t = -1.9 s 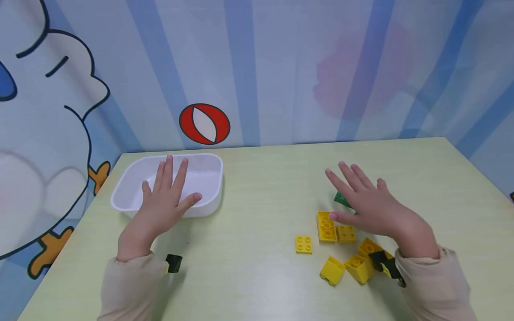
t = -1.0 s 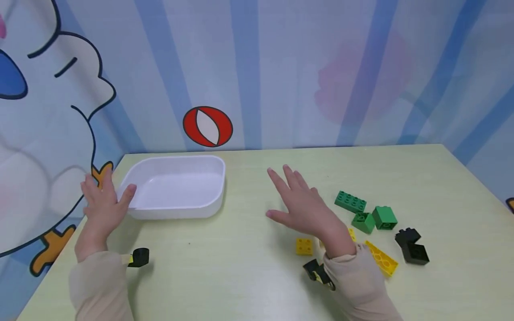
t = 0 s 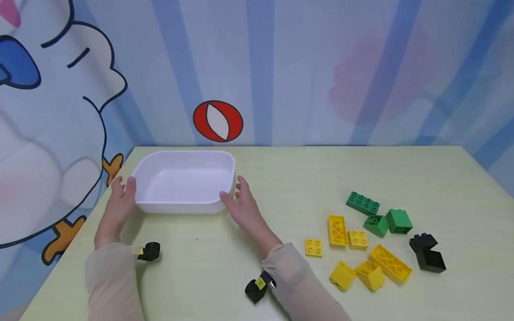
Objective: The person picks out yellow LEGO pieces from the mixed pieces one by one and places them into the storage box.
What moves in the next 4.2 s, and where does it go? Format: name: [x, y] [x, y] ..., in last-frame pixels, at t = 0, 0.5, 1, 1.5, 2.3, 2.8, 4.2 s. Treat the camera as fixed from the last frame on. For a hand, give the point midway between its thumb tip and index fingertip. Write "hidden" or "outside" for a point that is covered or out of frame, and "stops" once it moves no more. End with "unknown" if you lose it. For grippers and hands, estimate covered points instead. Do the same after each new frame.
white plastic storage box: [183, 181] [185, 182] [198, 186] [220, 196] [262, 211] [261, 220] [264, 236]
left hand: [134, 176] [144, 180] [159, 179] [182, 184] [216, 200] [212, 206] [220, 210]
right hand: [233, 181] [232, 179] [247, 182] [272, 193] [309, 210] [310, 218] [316, 230]

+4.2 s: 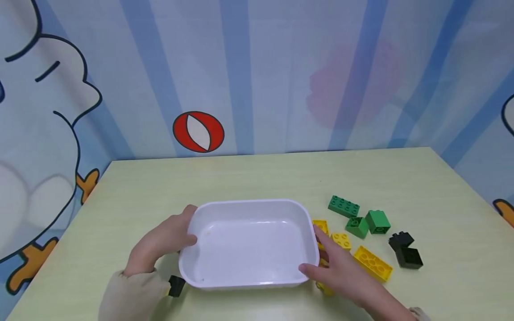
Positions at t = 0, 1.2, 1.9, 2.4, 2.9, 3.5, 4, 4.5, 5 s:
small square yellow brick: [341, 242] [340, 240] [340, 242] [341, 240] [342, 239] [339, 229] [318, 214] [284, 215] [243, 221]
right hand: [299, 235] [325, 235] [326, 238] [326, 235] [326, 234] [323, 225] [306, 213] [275, 214] [242, 220]

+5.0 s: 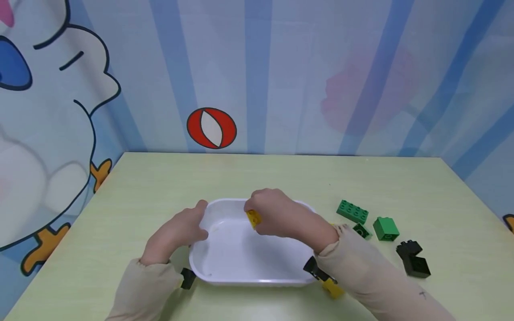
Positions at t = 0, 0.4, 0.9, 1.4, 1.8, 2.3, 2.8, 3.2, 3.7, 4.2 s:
small square yellow brick: [255, 218] [233, 223] [225, 229] [226, 232] stops
right hand: [252, 218] [234, 222] [228, 226] [231, 226] [229, 227] [226, 228] [224, 224] [224, 221] [228, 216] [234, 213]

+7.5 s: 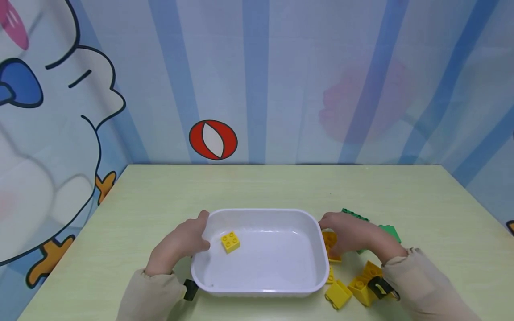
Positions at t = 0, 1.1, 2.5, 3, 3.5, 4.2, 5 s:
long yellow brick: [331, 246] [331, 247] [336, 229] [325, 224] [308, 223] [272, 235] [251, 246]
right hand: [314, 240] [318, 245] [324, 227] [314, 222] [301, 222] [266, 232] [248, 240]

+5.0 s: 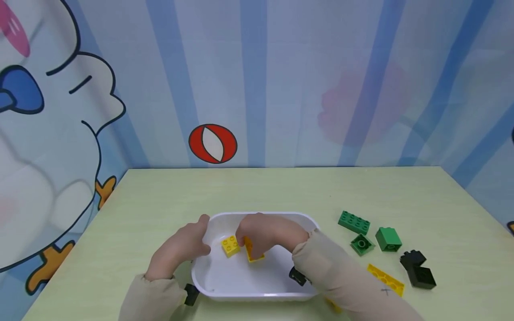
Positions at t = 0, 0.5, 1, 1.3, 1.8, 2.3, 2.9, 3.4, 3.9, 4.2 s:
right hand: [248, 244] [246, 242] [243, 241] [242, 241] [242, 240] [250, 228] [260, 226] [267, 222] [281, 219] [291, 218]

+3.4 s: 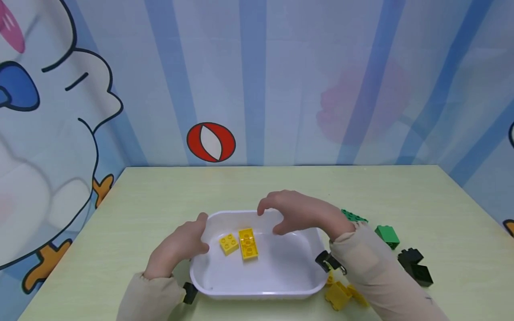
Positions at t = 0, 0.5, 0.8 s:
right hand: [265, 221] [279, 217] [289, 217]

